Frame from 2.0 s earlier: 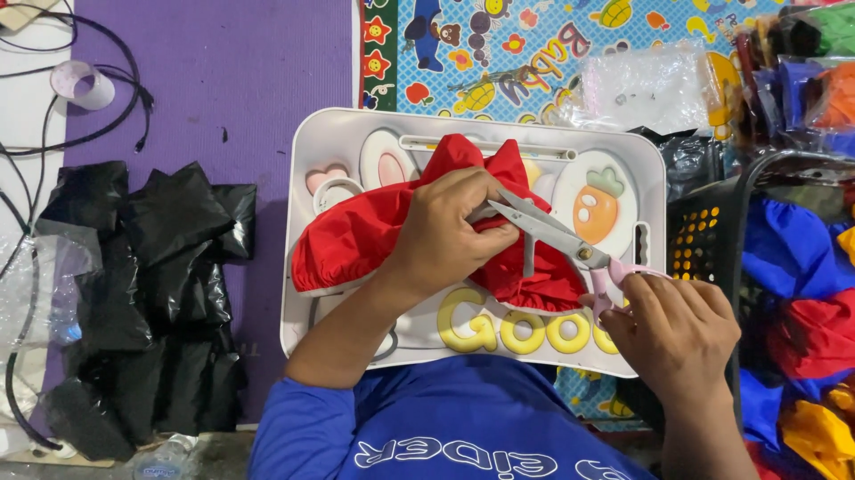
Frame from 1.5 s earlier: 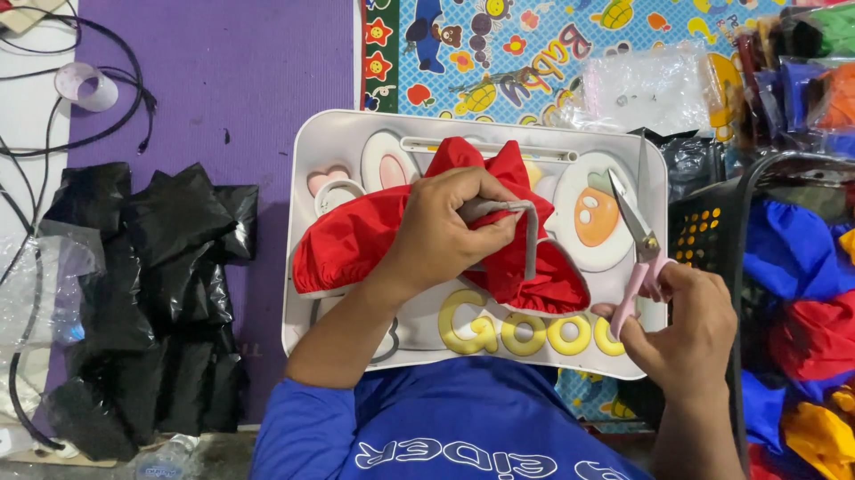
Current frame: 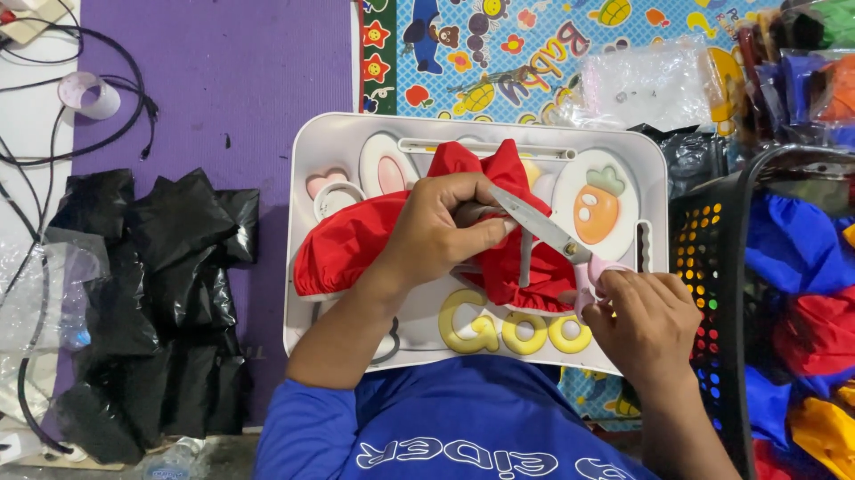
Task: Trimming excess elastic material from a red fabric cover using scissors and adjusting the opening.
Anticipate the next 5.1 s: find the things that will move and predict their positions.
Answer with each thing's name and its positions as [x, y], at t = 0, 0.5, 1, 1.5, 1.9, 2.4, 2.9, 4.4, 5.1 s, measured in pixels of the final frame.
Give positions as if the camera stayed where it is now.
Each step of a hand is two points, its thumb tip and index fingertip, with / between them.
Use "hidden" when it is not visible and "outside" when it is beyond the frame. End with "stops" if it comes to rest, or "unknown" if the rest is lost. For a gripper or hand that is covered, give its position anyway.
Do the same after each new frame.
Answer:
red fabric cover with gray elastic: [387, 235] [386, 233] [501, 246] [505, 242] [515, 252] [491, 227] [493, 222] [479, 224] [476, 228]
pink-handled scissors: [573, 249] [642, 239] [633, 283] [629, 273] [645, 307] stops
left hand: [503, 229]/[507, 218] [504, 227]/[507, 210] [515, 218]/[520, 201] [522, 213]/[495, 192] [531, 228]/[519, 201] [494, 191]/[493, 180] [480, 179]/[488, 174] [485, 188]/[495, 194] [458, 210]/[460, 210]
right hand: [600, 286]/[599, 284] [642, 301]/[657, 277] [633, 323]/[644, 325] [628, 328]/[647, 328] [563, 235]/[581, 195] [529, 175]/[525, 170] [528, 192]/[525, 176] [521, 183]/[514, 176] [549, 176]/[538, 186]

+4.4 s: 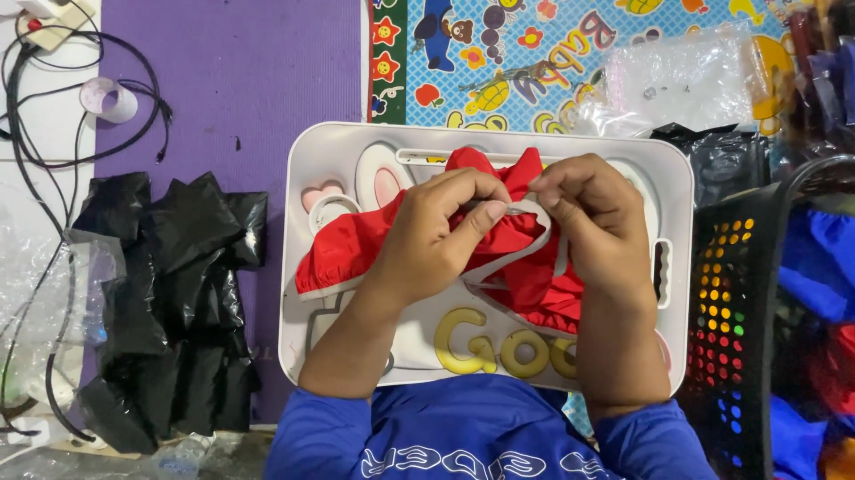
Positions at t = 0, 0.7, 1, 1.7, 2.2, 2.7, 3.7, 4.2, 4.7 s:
red fabric cover with gray elastic: [497, 237] [495, 241] [508, 234] [498, 231] [507, 227] [498, 239] [480, 211] [481, 212] [498, 219]
left hand: [501, 203]/[512, 208] [475, 223]/[477, 223] [450, 225]/[468, 206] [473, 181]/[473, 201] [462, 175]/[458, 181] [445, 224]/[447, 230] [466, 261]/[476, 260] [486, 261]/[485, 266] [452, 243]/[457, 251]
right hand: [544, 194]/[537, 187] [574, 187]/[563, 197] [610, 169]/[596, 171] [568, 178]/[566, 194] [583, 177]/[578, 180] [573, 213]/[570, 216] [515, 295]/[522, 241] [522, 256]/[523, 256] [564, 253]/[559, 255]

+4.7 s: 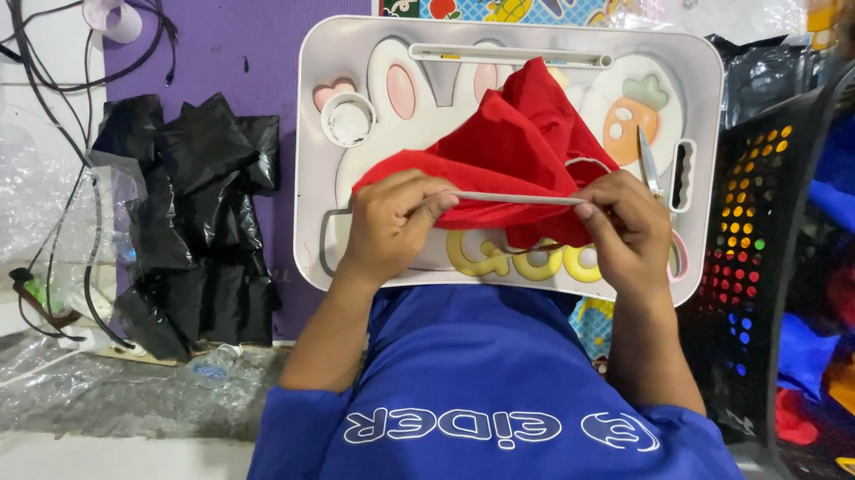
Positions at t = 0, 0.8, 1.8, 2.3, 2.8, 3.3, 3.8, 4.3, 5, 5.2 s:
red fabric cover with gray elastic: [505, 160] [514, 162] [522, 168] [526, 166] [532, 165] [524, 163] [512, 162] [509, 148] [511, 157] [510, 158]
left hand: [449, 191]/[455, 199] [480, 197]/[494, 210] [444, 199]/[457, 181] [474, 205]/[480, 205] [468, 210]/[468, 210] [442, 187]/[440, 192] [408, 172]/[416, 177] [480, 194]/[494, 188] [429, 193]/[445, 197] [429, 189]/[442, 193]
right hand: [580, 200]/[574, 202] [526, 206]/[528, 189] [582, 185]/[585, 180] [565, 202]/[582, 194] [609, 208]/[601, 222] [608, 201]/[615, 205] [633, 178]/[628, 181] [502, 200]/[511, 182] [580, 189]/[574, 194] [576, 197]/[568, 204]

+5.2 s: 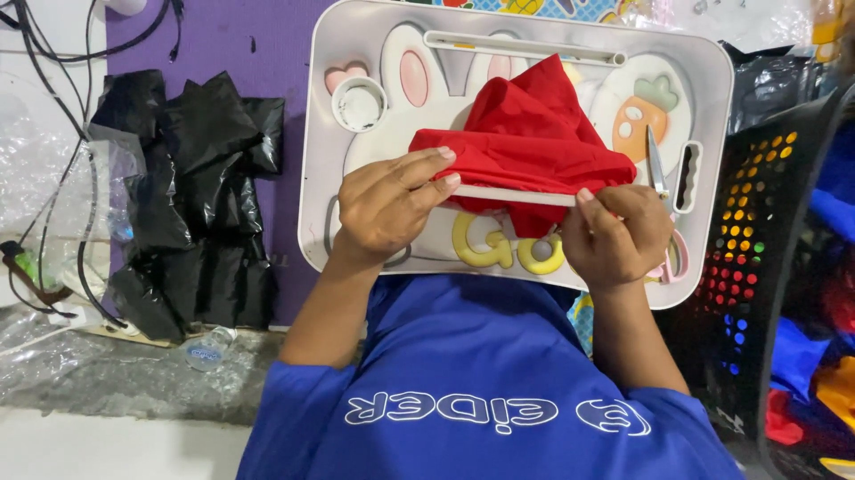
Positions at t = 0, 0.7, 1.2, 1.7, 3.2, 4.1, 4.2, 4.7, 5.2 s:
red fabric cover with gray elastic: [528, 147] [488, 159] [492, 168] [492, 159] [510, 205] [507, 206] [504, 207] [503, 215] [504, 195]
left hand: [446, 174]/[458, 179] [410, 165]/[424, 170] [455, 168]/[468, 173] [486, 185]/[494, 182] [457, 179]/[459, 201] [433, 181]/[448, 182] [443, 184]/[460, 186] [490, 192]/[520, 188] [493, 193]/[500, 180]
right hand: [591, 190]/[582, 197] [606, 188]/[599, 190] [579, 175]/[577, 170] [559, 169]/[556, 180] [596, 178]/[591, 192] [598, 179]/[599, 177] [583, 180]/[582, 181] [532, 190]/[540, 169] [546, 183]/[554, 180]

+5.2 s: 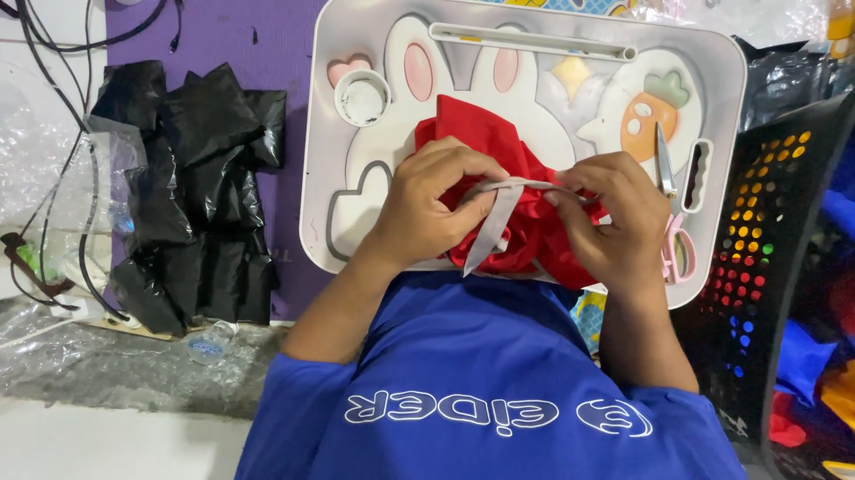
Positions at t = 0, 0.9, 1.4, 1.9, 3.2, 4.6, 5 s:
red fabric cover with gray elastic: [508, 193] [513, 167] [513, 159] [513, 158] [520, 198] [512, 181] [511, 181]
pink-handled scissors: [669, 195] [669, 195] [669, 195] [669, 195] [670, 196] [570, 242] [566, 240]
left hand: [497, 191]/[504, 178] [514, 211]/[508, 195] [510, 188]/[518, 180] [518, 179]/[503, 171] [495, 171]/[492, 157] [514, 210]/[517, 211] [509, 215]/[513, 210]
right hand: [551, 182]/[559, 178] [574, 184]/[573, 196] [560, 192]/[561, 181] [526, 202]/[534, 196] [662, 250]/[690, 244] [561, 306]/[594, 264] [566, 299]/[588, 266]

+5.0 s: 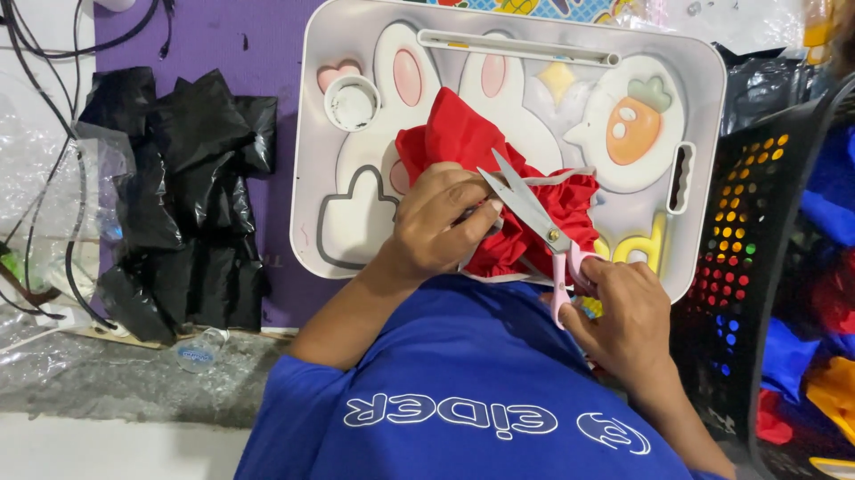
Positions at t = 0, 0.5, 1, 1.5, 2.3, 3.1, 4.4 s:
red fabric cover with gray elastic: [501, 180] [503, 187] [501, 181] [498, 181] [483, 182] [475, 175] [477, 176]
pink-handled scissors: [556, 239] [574, 241] [558, 239] [567, 241] [583, 255] [556, 250] [591, 251]
left hand: [500, 213]/[503, 209] [503, 181]/[492, 197] [484, 183]/[483, 192] [485, 204]/[459, 191] [488, 205]/[475, 213] [484, 194]/[472, 210] [480, 200]/[468, 214]
right hand: [557, 298]/[578, 265] [555, 306]/[586, 270] [560, 301]/[585, 272] [589, 296]/[599, 269] [595, 322]/[608, 284] [571, 296]/[582, 285] [604, 320]/[615, 282]

